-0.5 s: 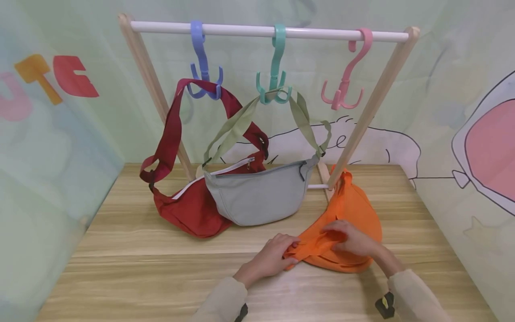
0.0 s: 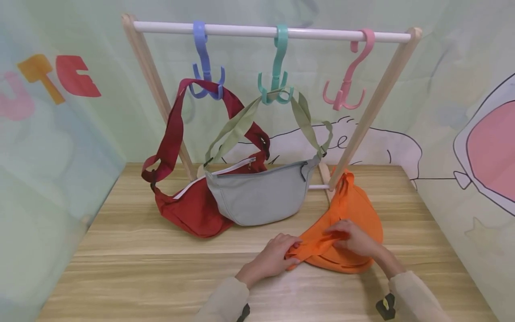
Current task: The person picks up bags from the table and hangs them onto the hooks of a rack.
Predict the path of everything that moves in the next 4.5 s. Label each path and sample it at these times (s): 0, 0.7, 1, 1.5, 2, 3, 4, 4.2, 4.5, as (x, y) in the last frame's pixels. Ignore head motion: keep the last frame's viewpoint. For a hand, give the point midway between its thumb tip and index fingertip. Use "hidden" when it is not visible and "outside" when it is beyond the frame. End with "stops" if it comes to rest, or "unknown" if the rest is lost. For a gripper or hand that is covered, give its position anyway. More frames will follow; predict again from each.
orange crescent shoulder bag: (347, 226) (347, 227) (348, 227) (347, 230) (344, 233) (337, 237) (333, 240) (333, 241) (331, 243)
left hand: (291, 249) (298, 249) (296, 245) (293, 240) (291, 231) (299, 205) (296, 204) (294, 204) (291, 203)
right hand: (318, 238) (319, 236) (319, 234) (320, 228) (319, 222) (314, 201) (313, 202) (315, 204) (318, 204)

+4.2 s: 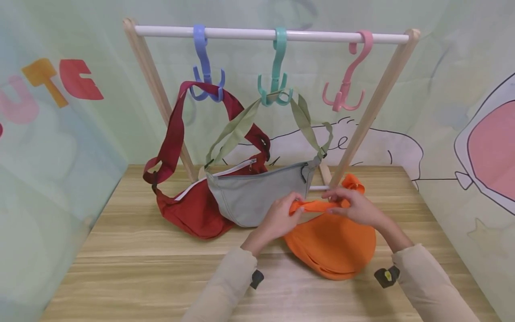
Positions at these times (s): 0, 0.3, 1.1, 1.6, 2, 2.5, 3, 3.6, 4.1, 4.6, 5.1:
orange crescent shoulder bag: (333, 241) (331, 244) (330, 249) (329, 250) (329, 253) (328, 254) (328, 255) (328, 256) (328, 257) (327, 255) (326, 252)
left hand: (294, 205) (292, 204) (287, 202) (285, 203) (285, 202) (284, 201) (284, 198) (282, 194) (281, 192) (281, 189) (280, 184)
right hand: (315, 204) (318, 205) (329, 217) (330, 219) (333, 220) (333, 218) (334, 212) (333, 210) (337, 207) (339, 201) (343, 191)

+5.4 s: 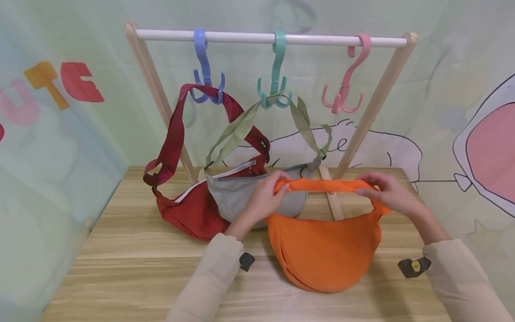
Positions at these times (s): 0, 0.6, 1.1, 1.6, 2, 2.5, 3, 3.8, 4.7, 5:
orange crescent shoulder bag: (324, 250) (323, 245) (322, 242) (321, 241) (321, 238) (321, 236) (319, 236) (320, 236) (317, 227) (316, 223)
left hand: (280, 183) (279, 180) (280, 177) (281, 175) (282, 175) (283, 174) (283, 174) (288, 170) (283, 159) (286, 153)
right hand: (344, 188) (346, 180) (346, 176) (346, 173) (347, 173) (347, 170) (347, 170) (350, 168) (353, 164) (353, 162)

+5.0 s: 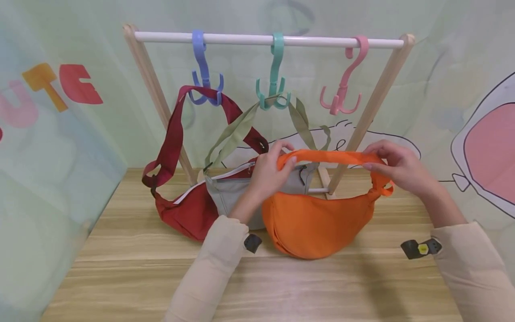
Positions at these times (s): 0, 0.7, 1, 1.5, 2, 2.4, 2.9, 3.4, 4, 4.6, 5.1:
orange crescent shoulder bag: (315, 224) (315, 221) (316, 220) (316, 215) (319, 203) (321, 202) (324, 195) (326, 192) (326, 183) (327, 184) (325, 179)
left hand: (284, 154) (291, 155) (291, 154) (292, 150) (298, 141) (303, 133) (307, 126) (310, 119) (312, 108) (315, 101) (316, 97)
right hand: (352, 163) (353, 156) (353, 156) (354, 152) (358, 140) (361, 131) (363, 122) (367, 114) (366, 104) (366, 99) (364, 99)

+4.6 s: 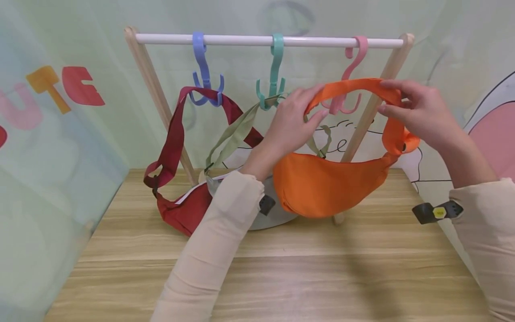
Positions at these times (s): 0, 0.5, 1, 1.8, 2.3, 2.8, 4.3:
orange crescent shoulder bag: (327, 183) (326, 179) (326, 181) (326, 185) (325, 187) (329, 193) (323, 194)
left hand: (315, 101) (316, 97) (316, 99) (315, 107) (315, 116) (317, 127) (300, 148)
right hand: (366, 98) (364, 98) (362, 99) (361, 108) (360, 112) (359, 115) (353, 132)

